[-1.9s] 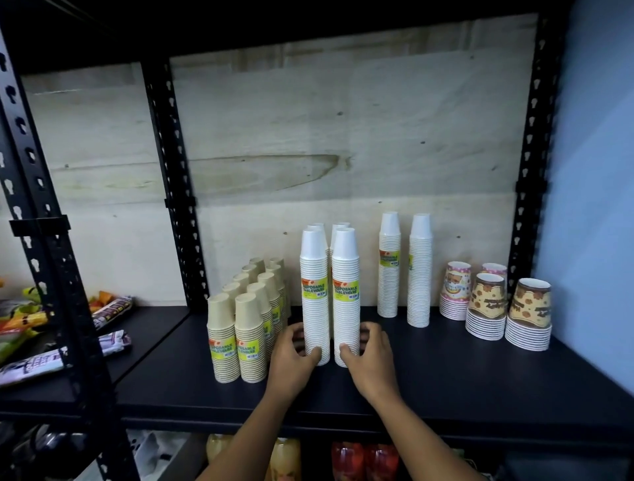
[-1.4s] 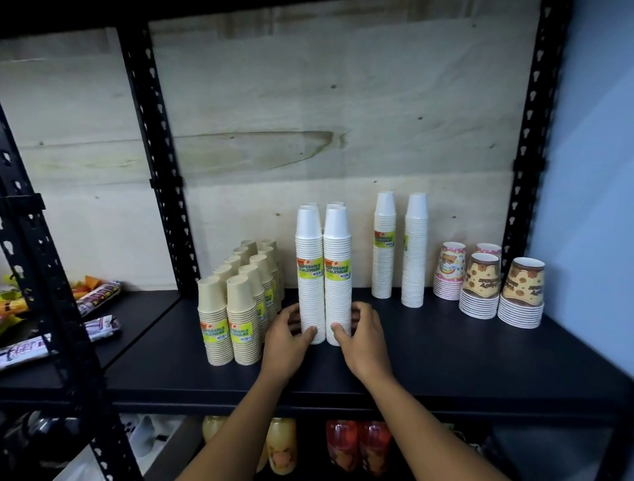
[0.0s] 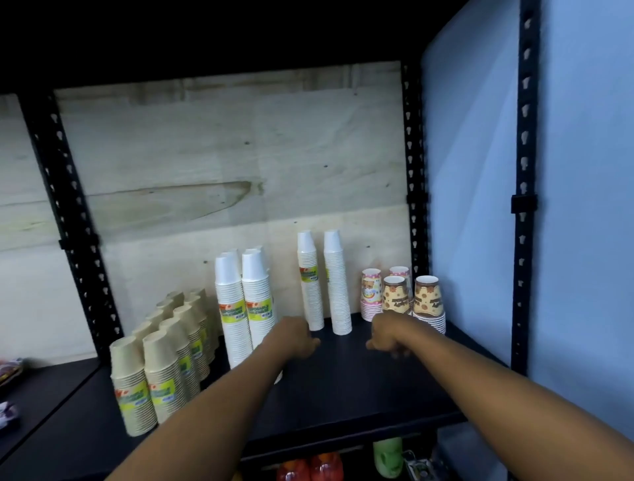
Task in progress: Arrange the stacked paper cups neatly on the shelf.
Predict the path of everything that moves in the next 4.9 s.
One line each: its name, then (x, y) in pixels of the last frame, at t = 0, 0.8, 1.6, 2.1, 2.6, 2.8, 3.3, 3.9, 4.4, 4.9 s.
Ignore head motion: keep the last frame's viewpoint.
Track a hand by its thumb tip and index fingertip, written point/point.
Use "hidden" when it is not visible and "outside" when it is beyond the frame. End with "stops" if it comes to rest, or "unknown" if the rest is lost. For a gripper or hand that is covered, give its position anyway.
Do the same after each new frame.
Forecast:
tall white cup stack: (310, 281) (312, 276) (323, 297) (263, 334) (225, 335) (228, 333) (228, 334) (229, 332) (228, 326) (228, 326)
tall white cup stack: (337, 283) (338, 278) (350, 295) (295, 324) (263, 330) (262, 329) (259, 330) (259, 328) (258, 320) (258, 320)
left hand: (320, 338)/(306, 339) (329, 302)/(306, 296) (336, 326)/(322, 322) (280, 369)/(268, 356) (240, 370)/(224, 355) (245, 369)/(224, 357) (245, 391)/(226, 366) (246, 387)/(228, 366) (241, 391)/(218, 378) (321, 376)/(323, 376)
right hand: (366, 342)/(382, 345) (335, 313)/(349, 299) (347, 330)/(357, 312) (298, 367)/(307, 339) (267, 374)/(279, 342) (255, 379)/(281, 347) (262, 382)/(280, 356) (266, 378)/(278, 351) (270, 379)/(289, 351) (339, 375)/(344, 377)

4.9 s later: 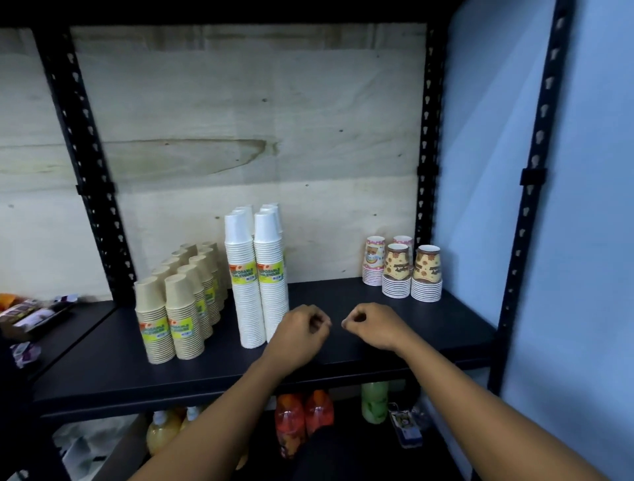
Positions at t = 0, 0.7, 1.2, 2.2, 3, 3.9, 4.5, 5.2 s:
pink patterned cup stack: (373, 261) (373, 261) (373, 261) (374, 258) (333, 251) (336, 288) (334, 286) (329, 285)
pink patterned cup stack: (403, 242) (403, 242) (403, 242) (398, 240) (362, 244) (366, 286) (366, 286) (358, 286)
left hand: (327, 324)/(328, 324) (389, 283)/(375, 270) (383, 238)/(370, 225) (380, 246)/(373, 233) (337, 235)/(330, 218) (339, 274)/(328, 256) (344, 313)/(318, 289) (331, 316)/(316, 295)
right hand: (343, 324)/(347, 327) (421, 285)/(438, 282) (418, 235)/(429, 231) (396, 243)/(413, 241) (358, 222)/(367, 217) (362, 266)/(371, 258) (367, 311)/(372, 288) (355, 312)/(367, 291)

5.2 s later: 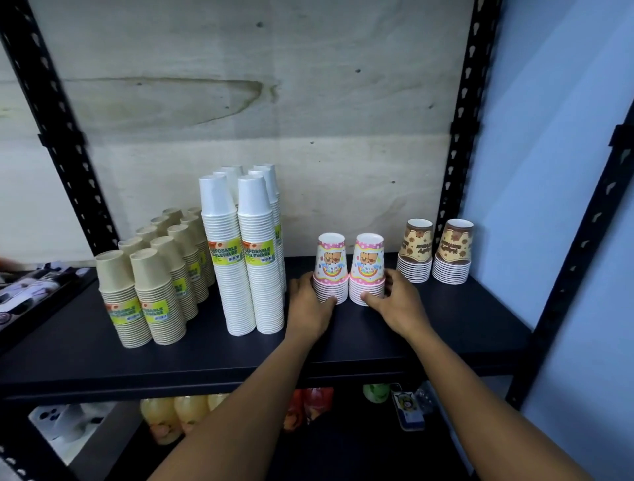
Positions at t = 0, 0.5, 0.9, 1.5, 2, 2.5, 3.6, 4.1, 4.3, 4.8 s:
pink patterned cup stack: (331, 268) (330, 268) (329, 268) (337, 281) stops
brown patterned cup stack: (416, 251) (416, 251) (416, 251) (416, 251) (416, 251) (419, 250) (396, 265) (338, 288) (332, 293) (330, 295)
brown patterned cup stack: (454, 252) (454, 252) (454, 252) (454, 252) (454, 252) (455, 253) (440, 261) (381, 288) (374, 291) (376, 292)
left hand: (333, 301)/(316, 276) (335, 299)/(315, 279) (335, 301)/(315, 278) (343, 303)/(343, 300) (429, 223)/(414, 217) (431, 231)/(417, 208) (402, 231)/(392, 224) (353, 260)/(341, 246) (343, 265)/(335, 251) (343, 276)/(328, 246)
right hand: (361, 298)/(377, 275) (357, 296)/(375, 277) (361, 297)/(373, 276) (409, 313)/(408, 304) (463, 255)/(469, 245) (451, 238)/(447, 213) (434, 235)/(440, 225) (371, 267)/(379, 246) (364, 273)/(369, 250) (367, 274)/(373, 240)

